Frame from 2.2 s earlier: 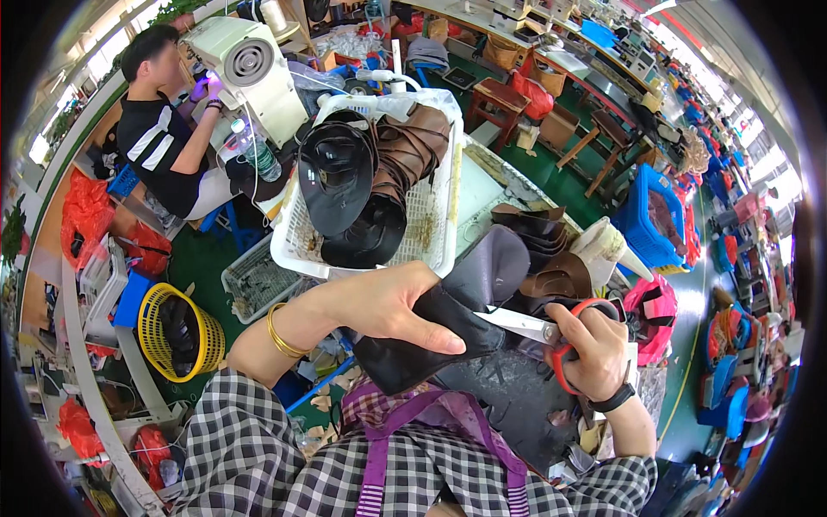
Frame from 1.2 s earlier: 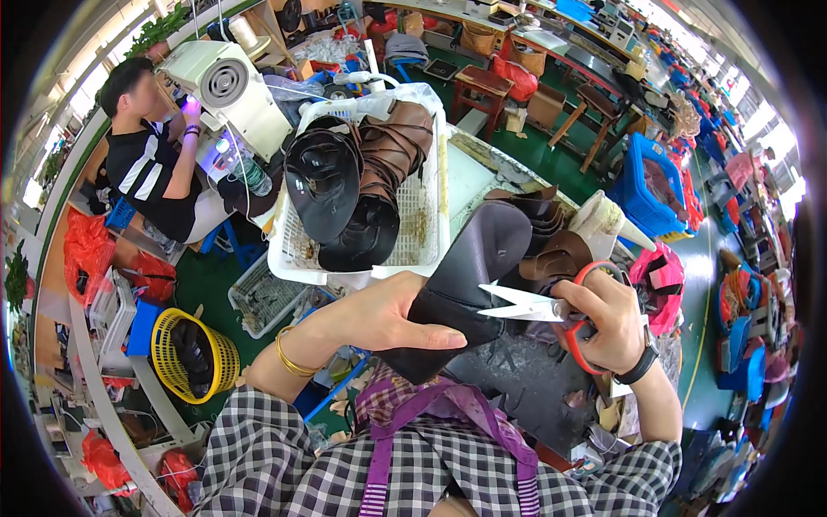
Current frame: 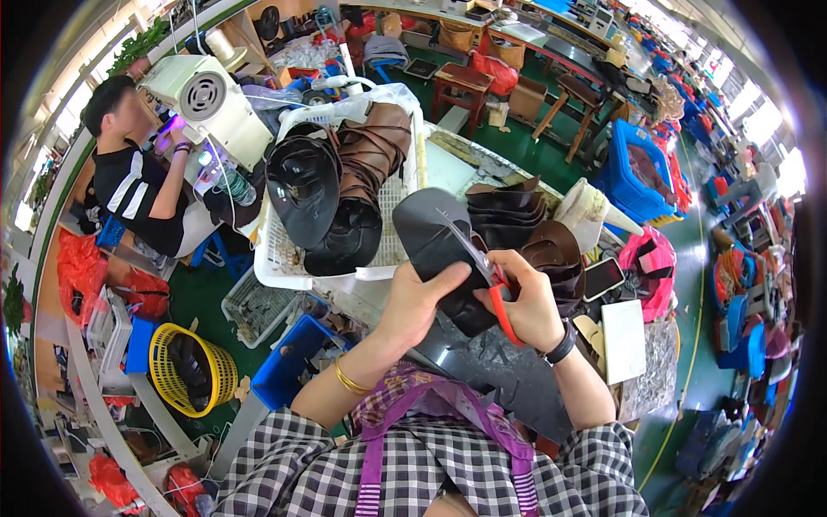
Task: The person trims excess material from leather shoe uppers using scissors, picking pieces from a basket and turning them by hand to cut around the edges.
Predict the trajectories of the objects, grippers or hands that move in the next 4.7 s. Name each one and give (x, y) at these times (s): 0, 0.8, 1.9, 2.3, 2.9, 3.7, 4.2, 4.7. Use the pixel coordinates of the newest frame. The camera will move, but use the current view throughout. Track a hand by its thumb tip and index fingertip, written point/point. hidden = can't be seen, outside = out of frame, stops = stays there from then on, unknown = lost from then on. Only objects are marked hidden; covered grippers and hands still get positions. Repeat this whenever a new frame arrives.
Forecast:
red-handled scissors: (488, 271) (488, 268) (618, 271) (553, 215) (543, 252) (610, 310) (601, 303) (587, 303)
black leather shoe upper with brown lining: (442, 252) (441, 266) (550, 241) (504, 265) (476, 312) (506, 163) (524, 160) (513, 203)
stack of dark brown leather uppers: (505, 213) (505, 213) (505, 213) (505, 213) (505, 213) (505, 213) (505, 213) (527, 230)
left hand: (450, 257)/(457, 240) (448, 244)/(445, 246) (560, 209)/(569, 195) (523, 242)/(529, 219) (498, 276)/(500, 271) (492, 176)/(500, 179) (507, 166)/(518, 156) (505, 249)/(514, 225)
right hand: (480, 295)/(489, 264) (471, 290)/(481, 260) (584, 265)/(629, 238) (560, 238)/(564, 206) (538, 279)/(535, 239) (601, 313)/(606, 304) (589, 307)/(595, 296) (577, 312)/(585, 303)

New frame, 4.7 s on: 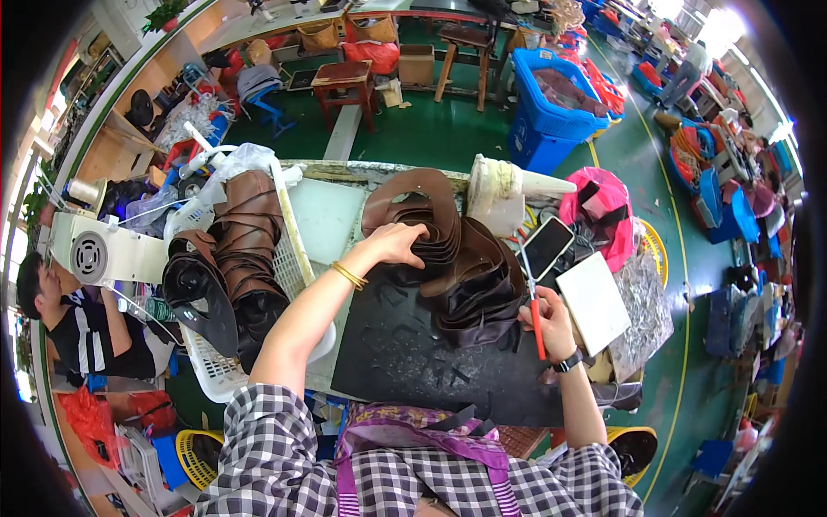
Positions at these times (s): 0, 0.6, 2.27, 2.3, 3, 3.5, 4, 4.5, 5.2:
red-handled scissors: (532, 292) (516, 320) (346, 415) (353, 425) (367, 429) (369, 399) (483, 397) (494, 410) (494, 410)
black leather shoe upper with brown lining: (411, 213) (436, 230) hidden hidden hidden hidden hidden hidden hidden
black leather shoe upper with brown lining: (200, 295) (200, 295) (376, 380) (383, 387) (389, 410) (404, 399) (380, 352) (426, 380) (430, 384)
stack of dark brown leather uppers: (433, 243) (461, 267) (457, 278) stops
left hand: (420, 269)/(423, 234) (463, 276)/(453, 254) (289, 397)/(281, 381) (297, 403)/(290, 386) (295, 470)/(324, 440) (379, 439)/(368, 413) (368, 390)/(373, 378) (401, 419)/(398, 411) (420, 392)/(414, 380)
right hand: (524, 309)/(532, 292) (508, 312)/(526, 308) (388, 385)/(365, 369) (395, 398)/(371, 385) (395, 432)/(382, 388) (396, 408)/(371, 372) (479, 405)/(483, 379) (431, 381)/(424, 363) (438, 385)/(432, 372)

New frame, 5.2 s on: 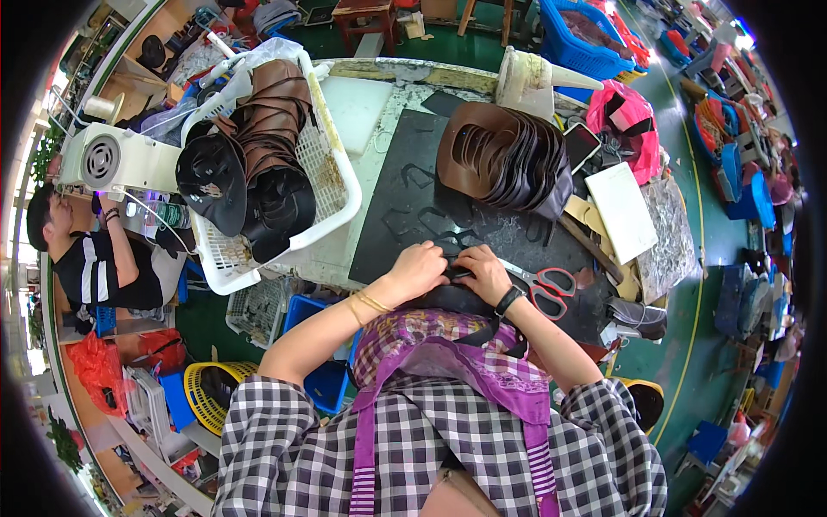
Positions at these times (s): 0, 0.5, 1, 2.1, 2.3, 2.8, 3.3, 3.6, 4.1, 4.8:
red-handled scissors: (532, 280) (532, 280) (532, 280) (532, 280) (532, 280) (534, 277) (528, 300) (492, 227) (487, 259) (494, 255)
black leather shoe upper with brown lining: (452, 284) (448, 287) (454, 286) (436, 251) (425, 254) (398, 226) (414, 246) (439, 232) (391, 223) (386, 211)
left hand: (444, 284)/(437, 270) (443, 274)/(443, 270) (440, 289)/(444, 279) (380, 249)/(392, 229) (423, 237)/(426, 205) (389, 221)/(369, 216) (394, 278)/(408, 271) (426, 277)/(422, 277) (391, 263)/(392, 247) (392, 285)/(399, 250)
right hand: (463, 279)/(457, 263) (459, 289)/(452, 269) (462, 284)/(456, 280) (504, 238)/(497, 222) (496, 246)/(482, 238) (548, 288)/(546, 262) (517, 311)/(519, 269) (457, 255)/(468, 222) (501, 282)/(495, 247) (518, 280)/(499, 230)

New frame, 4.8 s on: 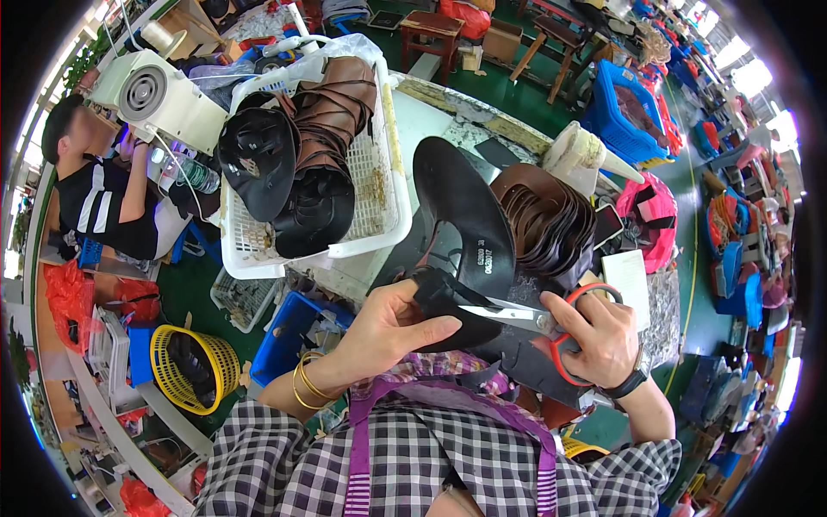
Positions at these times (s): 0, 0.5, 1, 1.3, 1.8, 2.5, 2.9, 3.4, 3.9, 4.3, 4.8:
red-handled scissors: (543, 322) (537, 328) (546, 325) (542, 327) (561, 328) (542, 306) (555, 325) (556, 322) (557, 304) (542, 293) (539, 289)
black leather shoe upper with brown lining: (463, 258) (460, 279) (461, 256) (474, 250) (492, 301) (469, 276) (451, 311) (467, 308) (463, 273) (441, 263) (417, 259)
left hand: (453, 327)/(461, 296) (445, 312)/(447, 320) (466, 330)/(453, 336) (471, 330)/(458, 331) (472, 358)/(439, 349) (407, 298)/(447, 271) (424, 296)/(454, 257) (436, 306)/(464, 275) (458, 307)/(480, 276) (448, 302)/(468, 281) (428, 299)/(444, 272)
right hand: (546, 344)/(548, 301) (538, 352)/(544, 309) (540, 345)/(549, 296) (530, 358)/(546, 301) (554, 360)/(568, 305) (527, 358)/(550, 300) (545, 362)/(559, 308) (545, 353)/(559, 301) (543, 332)/(563, 275) (525, 328)/(546, 265) (528, 322)/(544, 256)

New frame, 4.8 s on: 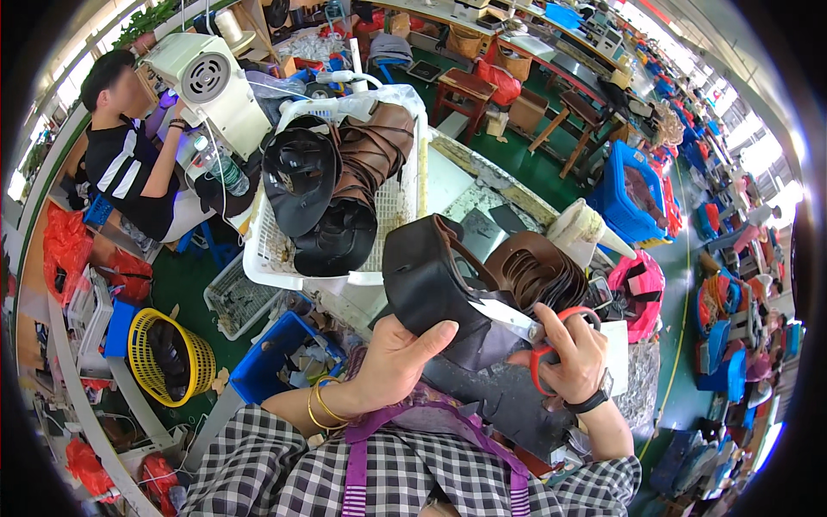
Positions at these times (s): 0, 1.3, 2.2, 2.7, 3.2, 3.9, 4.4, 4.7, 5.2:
red-handled scissors: (532, 332) (531, 328) (516, 325) (507, 323) (491, 317) (501, 324) (519, 350) (535, 361) (534, 364)
black leather shoe upper with brown lining: (442, 291) (403, 293) (400, 283) (392, 285) (387, 291) (402, 282) (411, 289) (417, 305) (432, 324)
left hand: (446, 324)/(461, 305) (437, 315)/(442, 283) (453, 311)/(452, 269) (453, 312)/(449, 274) (457, 318)/(451, 277) (467, 330)/(466, 305) (448, 352)/(448, 315) (432, 366)/(441, 325) (424, 379)/(445, 346)
right hand: (518, 363)/(540, 306) (513, 353)/(534, 314) (513, 344)/(524, 307) (514, 343)/(512, 306) (497, 341)/(499, 301) (487, 348)/(510, 308) (509, 373)/(522, 334) (527, 382)/(537, 346) (532, 385)/(542, 348)

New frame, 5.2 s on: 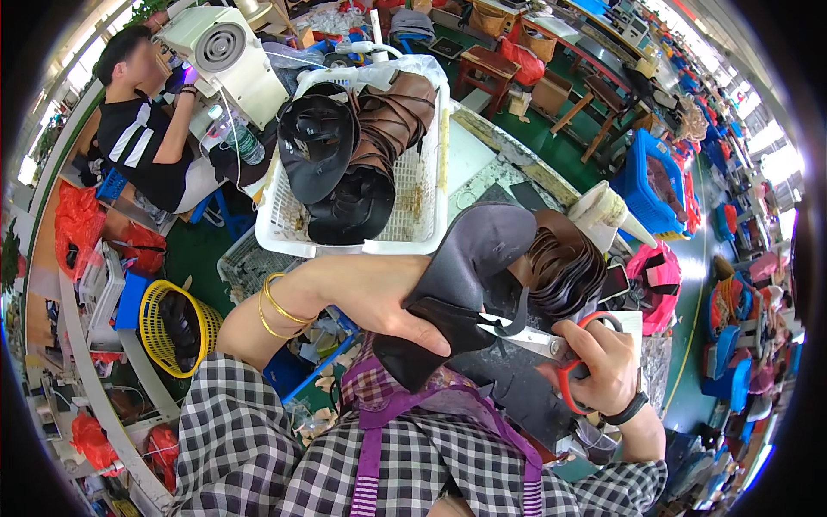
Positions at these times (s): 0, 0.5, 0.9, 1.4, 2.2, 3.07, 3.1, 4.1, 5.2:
red-handled scissors: (553, 346) (555, 348) (562, 349) (557, 350) (545, 321) (588, 320) (586, 319) (536, 343) (585, 294)
black leather shoe upper with brown lining: (450, 295) (455, 284) (452, 284) (452, 286) (459, 307) (541, 231) stops
black leather shoe upper: (315, 145) (315, 145) (315, 145) (315, 145) (315, 145) (315, 145) (312, 144) (450, 369) (467, 271)
left hand: (438, 353)/(462, 319) (445, 333)/(445, 302) (438, 334)/(440, 307) (437, 337)/(443, 305) (489, 338)/(461, 316) (419, 120)/(418, 107) (359, 99)/(355, 80) (425, 354)/(445, 332) (455, 281)/(455, 275)
right hand: (549, 369)/(562, 330) (543, 381)/(563, 334) (538, 379)/(565, 330) (538, 380)/(562, 331) (525, 351)/(550, 297) (567, 330)/(591, 308) (567, 331)/(591, 310) (499, 370)/(516, 334) (559, 276)/(582, 259)

